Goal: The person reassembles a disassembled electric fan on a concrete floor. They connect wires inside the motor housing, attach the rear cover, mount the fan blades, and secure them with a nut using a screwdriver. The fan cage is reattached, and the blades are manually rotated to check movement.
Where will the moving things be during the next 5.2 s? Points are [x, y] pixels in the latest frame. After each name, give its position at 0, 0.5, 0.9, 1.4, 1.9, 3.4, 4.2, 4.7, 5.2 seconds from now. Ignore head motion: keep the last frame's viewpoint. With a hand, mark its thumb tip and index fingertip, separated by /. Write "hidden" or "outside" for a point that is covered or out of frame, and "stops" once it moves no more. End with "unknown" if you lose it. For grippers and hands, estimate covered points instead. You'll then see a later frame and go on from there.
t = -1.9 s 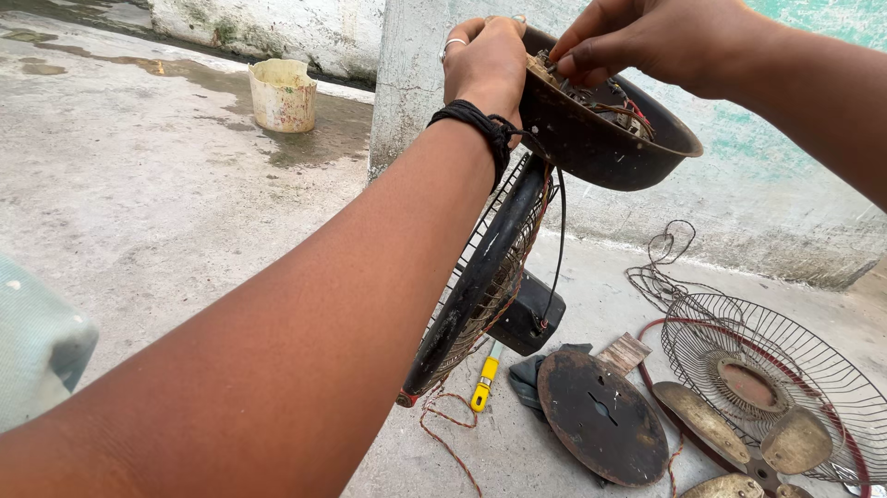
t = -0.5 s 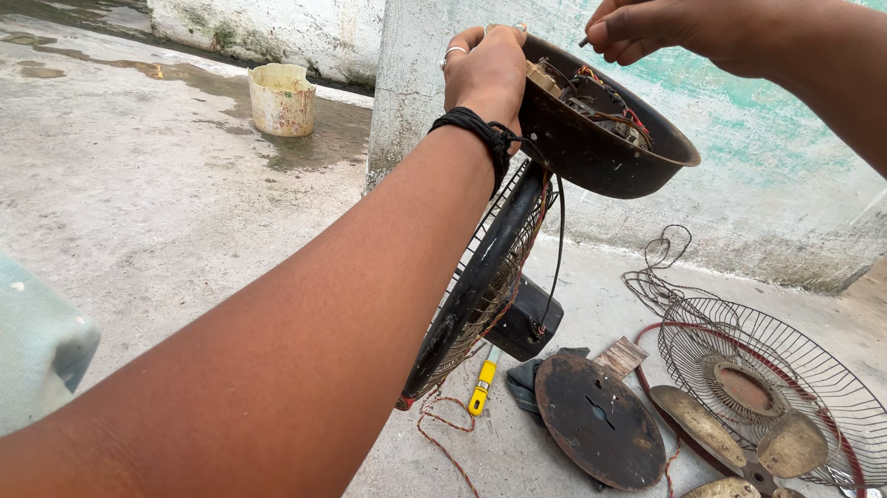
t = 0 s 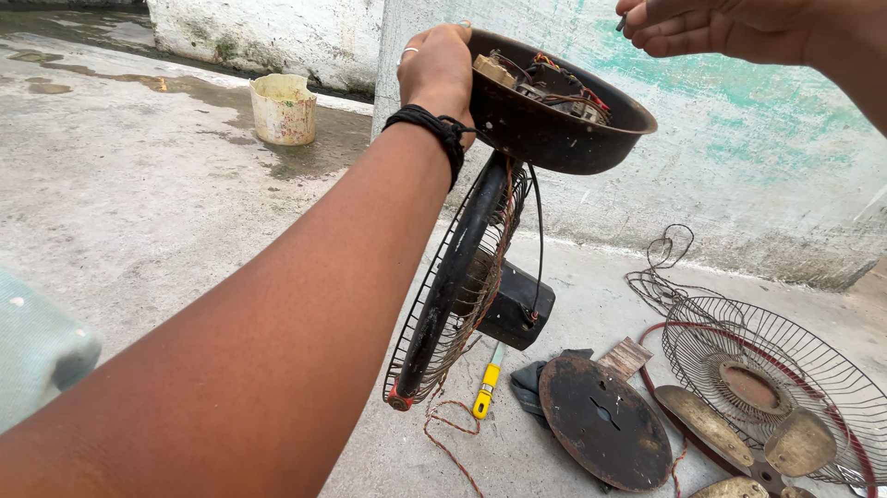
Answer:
black table fan body with rear cage: [499, 208] [490, 206] [493, 208] [527, 224] [528, 225] [516, 217] [498, 207] [500, 208] [506, 209]
small dark screw: [621, 25] [602, 47] [590, 38] [607, 82] [617, 93] [550, 87] [545, 71] hidden hidden
left hand: [458, 31]/[456, 28] [449, 21]/[462, 33] [456, 22]/[465, 30] [511, 33]/[513, 44] [516, 38]/[515, 48] [499, 35]/[512, 63] [453, 21]/[463, 45] [457, 20]/[453, 57] [466, 21]/[456, 56]
right hand: [647, 3]/[633, 6] [620, 37]/[608, 18] [612, 36]/[605, 30] [626, 77]/[623, 73] [634, 88]/[630, 82] [569, 77]/[557, 70] [565, 61]/[550, 50] [552, 70]/[535, 66] [560, 69]/[544, 63]

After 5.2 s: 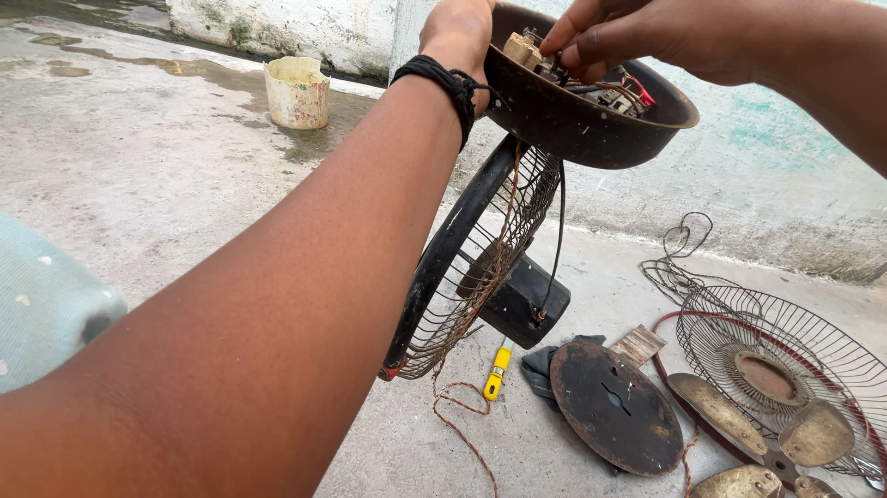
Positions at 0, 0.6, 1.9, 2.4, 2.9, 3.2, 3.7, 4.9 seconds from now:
black table fan body with rear cage: [518, 194] [518, 198] [516, 201] [523, 205] [525, 203] [526, 204] hidden [526, 211]
left hand: outside/[470, 35] outside/[482, 32] [492, 1]/[495, 25] outside/[504, 22] [500, 5]/[502, 28] [499, 6]/[502, 29] unknown
right hand: [577, 46]/[561, 40] [580, 50]/[566, 47] [587, 66]/[572, 63] [583, 57]/[577, 68] [589, 56]/[582, 66] [591, 58]/[583, 70] [589, 56]/[582, 71] [587, 69]/[580, 83]

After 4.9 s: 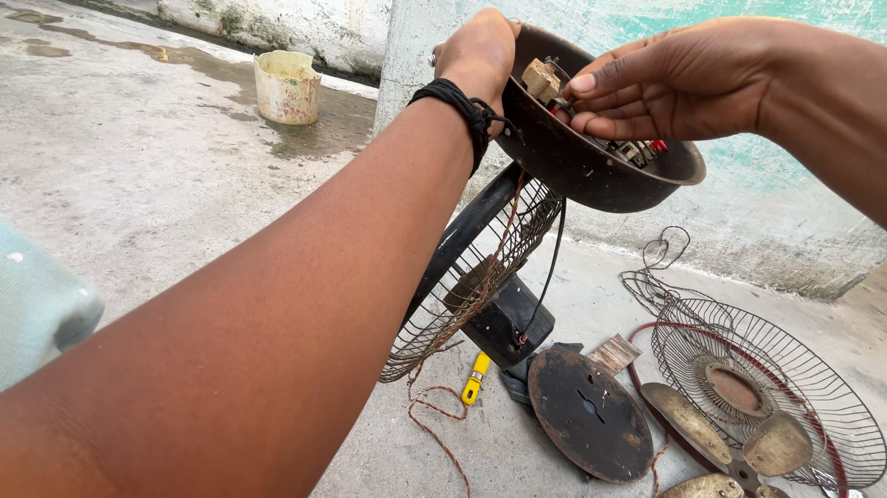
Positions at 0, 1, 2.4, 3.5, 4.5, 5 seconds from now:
left hand: [510, 15]/[496, 41] [510, 18]/[488, 45] [514, 16]/[479, 47] [521, 17]/[478, 45] [497, 13]/[502, 29] [500, 18]/[503, 33]
right hand: [584, 80]/[577, 94] [576, 84]/[566, 94] [574, 83]/[565, 91] [598, 70]/[583, 88] [651, 176]/[602, 165] [630, 182]/[604, 174]

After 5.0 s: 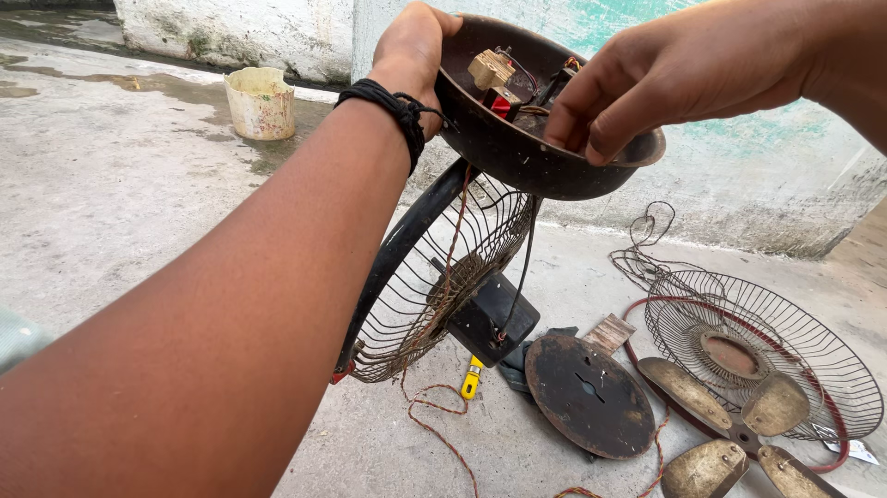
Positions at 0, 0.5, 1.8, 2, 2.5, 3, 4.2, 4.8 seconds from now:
black table fan body with rear cage: [481, 216] [459, 209] [474, 265] [471, 265] [448, 267] [443, 264] [440, 270] [441, 273]
round rusty metal cover plate: [590, 394] [590, 394] [572, 281] [569, 265] [547, 241] [543, 236] [537, 237] [533, 240]
left hand: [451, 19]/[456, 33] [464, 65]/[461, 68] [526, 176]/[519, 157] [527, 162]/[511, 163] [519, 190]/[507, 157] [505, 184]/[497, 151] stops
right hand: [595, 167]/[570, 162] [636, 124]/[616, 131] [687, 302]/[690, 331] [580, 316]/[586, 344] [534, 292]/[553, 328] [592, 286]/[582, 281] [513, 242]/[514, 234] [514, 240]/[517, 240]

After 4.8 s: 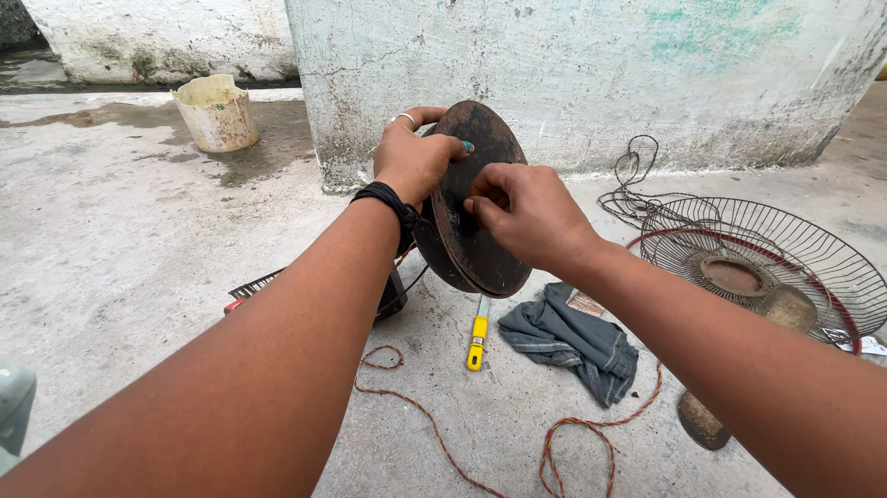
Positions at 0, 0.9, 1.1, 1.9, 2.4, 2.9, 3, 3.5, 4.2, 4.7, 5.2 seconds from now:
black table fan body with rear cage: [412, 252] [412, 251] [412, 250] [413, 248] [418, 254] [416, 251] [421, 249] [411, 251] [419, 257] [424, 277] [457, 314]
round rusty metal cover plate: [481, 199] [485, 199] [482, 197] [483, 197] [489, 204] [486, 199] [493, 199] [480, 202] [492, 210] [530, 281] [564, 367]
left hand: [459, 153]/[447, 119] [463, 153]/[449, 121] [461, 150]/[445, 119] [461, 149]/[447, 118] [468, 156]/[452, 123] [465, 150]/[448, 120] [473, 150]/[457, 120] [459, 153]/[444, 121] [475, 160]/[444, 123] [528, 239]/[513, 187] [398, 192]/[396, 189]
right hand: [474, 203]/[478, 202] [490, 181]/[493, 234] [481, 211]/[483, 205] [483, 207]/[484, 198] [470, 195]/[477, 199] [478, 211]/[482, 205] [485, 208]/[491, 201] [477, 190]/[488, 216] [486, 211]/[490, 217] [578, 167]/[525, 234] [604, 285]/[563, 318]

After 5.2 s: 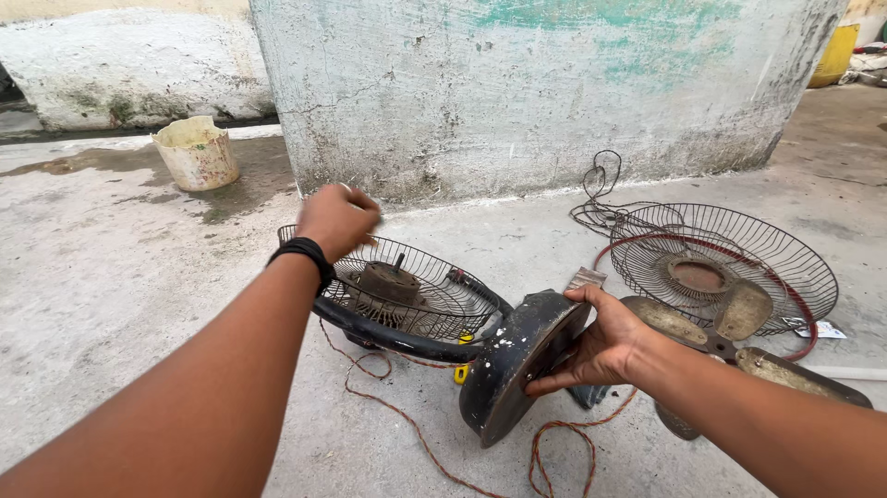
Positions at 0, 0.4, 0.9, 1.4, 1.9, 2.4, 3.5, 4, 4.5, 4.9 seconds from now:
black table fan body with rear cage: [437, 329] [426, 327] [386, 278] [433, 254] [439, 247] [441, 250] [441, 260] [444, 258] [447, 262] [425, 256]
round rusty metal cover plate: [536, 373] [524, 373] [463, 397] [464, 371] [466, 367] [471, 385] [460, 376] [438, 391] [444, 398] [428, 392]
left hand: [378, 219]/[376, 216] [291, 258]/[299, 265] [311, 142]/[298, 169] [398, 146]/[378, 157] [371, 173]/[358, 183] [373, 226]/[357, 227] [362, 332]/[359, 286] [327, 285]/[327, 276] [347, 304]/[331, 317] [397, 307]/[391, 313]
right hand: [567, 295]/[534, 328] [560, 298]/[523, 334] [519, 351]/[479, 353] [515, 340]/[487, 331] [523, 333]/[502, 332] [526, 355]/[527, 362] [512, 166]/[501, 156] [574, 197]/[571, 193] [580, 218]/[587, 199] [586, 196]/[600, 195]

